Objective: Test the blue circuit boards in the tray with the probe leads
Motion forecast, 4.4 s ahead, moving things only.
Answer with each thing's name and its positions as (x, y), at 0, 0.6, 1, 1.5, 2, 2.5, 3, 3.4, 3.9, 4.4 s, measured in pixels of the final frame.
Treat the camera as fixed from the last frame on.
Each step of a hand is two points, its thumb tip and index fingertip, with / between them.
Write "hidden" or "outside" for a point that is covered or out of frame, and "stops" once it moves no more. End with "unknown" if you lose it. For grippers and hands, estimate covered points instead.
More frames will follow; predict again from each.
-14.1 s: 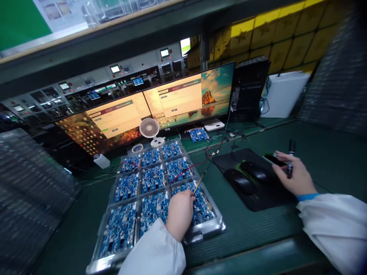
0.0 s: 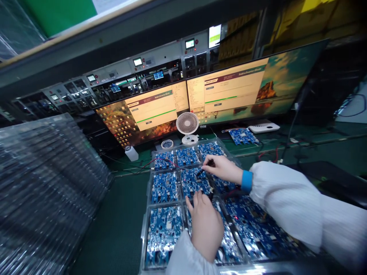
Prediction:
black marker pen: (206, 167) (206, 168) (207, 168) (235, 173) (257, 193) (365, 253) outside outside (365, 228) (356, 226)
small black pen cap: (210, 196) (211, 198) (211, 196) (207, 191) (225, 203) (301, 254) hidden hidden hidden hidden
red and black probe lead: (158, 160) (158, 160) (158, 160) (158, 160) (158, 160) (158, 160) (158, 160) (160, 161) (158, 160) (88, 219)
left hand: (209, 209)/(206, 196) (210, 210)/(208, 198) (211, 208)/(208, 197) (207, 194)/(212, 196) (228, 207)/(231, 207) (296, 250)/(293, 262) (197, 174)/(194, 175) (182, 169)/(178, 168) (182, 168)/(181, 166) (78, 233)/(74, 236)
right hand: (202, 167)/(205, 168) (200, 170)/(203, 171) (201, 168)/(206, 168) (231, 167)/(237, 169) (257, 198)/(261, 201) outside/(364, 268) outside outside outside/(360, 222) outside/(361, 220)

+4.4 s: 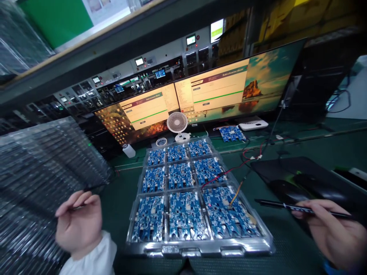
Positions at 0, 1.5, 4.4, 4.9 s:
red and black probe lead: (86, 200) (139, 190) (124, 192) (124, 191)
left hand: (75, 205)/(73, 208) (167, 211)/(167, 209) (137, 197)/(134, 204) (139, 198)/(132, 205)

